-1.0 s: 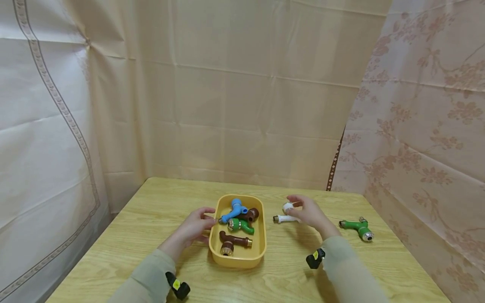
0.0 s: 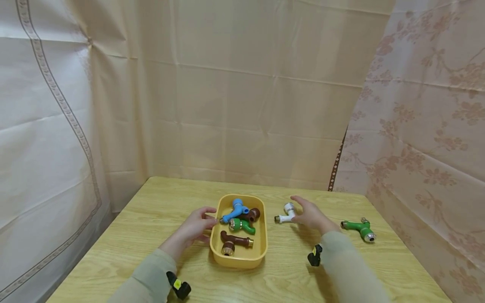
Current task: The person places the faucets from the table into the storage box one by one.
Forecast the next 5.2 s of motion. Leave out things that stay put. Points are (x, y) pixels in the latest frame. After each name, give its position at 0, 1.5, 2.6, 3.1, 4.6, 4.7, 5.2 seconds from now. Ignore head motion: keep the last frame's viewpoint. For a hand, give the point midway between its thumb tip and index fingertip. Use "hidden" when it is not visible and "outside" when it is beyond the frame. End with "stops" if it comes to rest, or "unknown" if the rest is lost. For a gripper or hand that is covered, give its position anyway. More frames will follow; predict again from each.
white faucet: (289, 215) (289, 219) (290, 216) (290, 212) (289, 205) (288, 205) (281, 207)
right hand: (292, 208) (290, 215) (290, 213) (290, 208) (289, 201) (288, 202) (280, 203)

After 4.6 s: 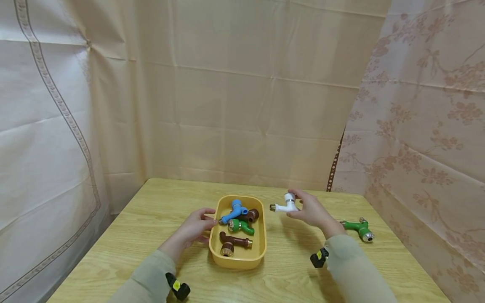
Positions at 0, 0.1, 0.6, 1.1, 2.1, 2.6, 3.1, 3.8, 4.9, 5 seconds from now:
white faucet: (288, 205) (286, 205) (279, 207) (272, 208) (258, 211) (250, 213) (245, 219) (239, 224) (239, 233) (239, 233)
right hand: (288, 202) (286, 202) (279, 203) (272, 204) (257, 207) (250, 209) (245, 214) (239, 218) (243, 214) (244, 213)

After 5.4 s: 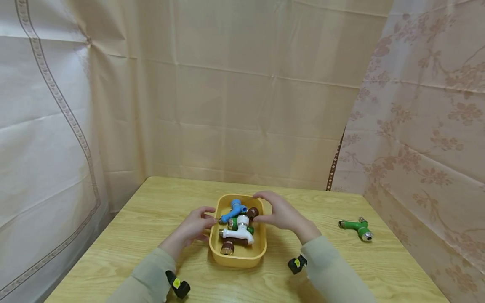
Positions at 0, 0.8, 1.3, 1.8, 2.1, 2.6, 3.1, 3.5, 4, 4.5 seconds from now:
right hand: (254, 208) (275, 200) (291, 198) (310, 197) (319, 198) (336, 203) (350, 211) (358, 218) (359, 223) (361, 227)

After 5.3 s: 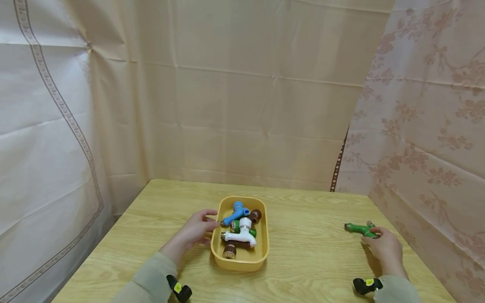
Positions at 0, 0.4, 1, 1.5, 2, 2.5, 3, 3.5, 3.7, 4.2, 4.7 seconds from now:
large green faucet: (363, 230) (363, 230) (363, 230) (363, 229) (360, 223) (354, 219) (344, 217) (333, 214) (329, 214) (319, 214) (309, 215)
right hand: (367, 234) (368, 235) (369, 235) (370, 233) (365, 227) (359, 224) (350, 222) (339, 220) (334, 220) (324, 219) (315, 220)

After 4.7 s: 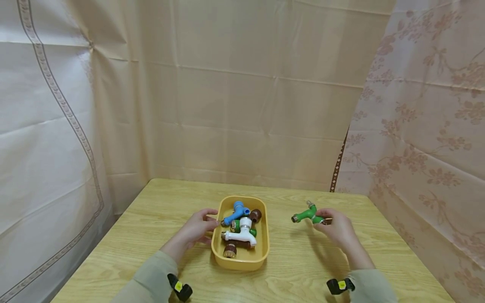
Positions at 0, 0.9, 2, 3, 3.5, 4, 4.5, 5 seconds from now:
large green faucet: (309, 215) (297, 218) (272, 214) (251, 222) (246, 228) (238, 243) stops
right hand: (315, 220) (304, 223) (280, 218) (259, 224) stops

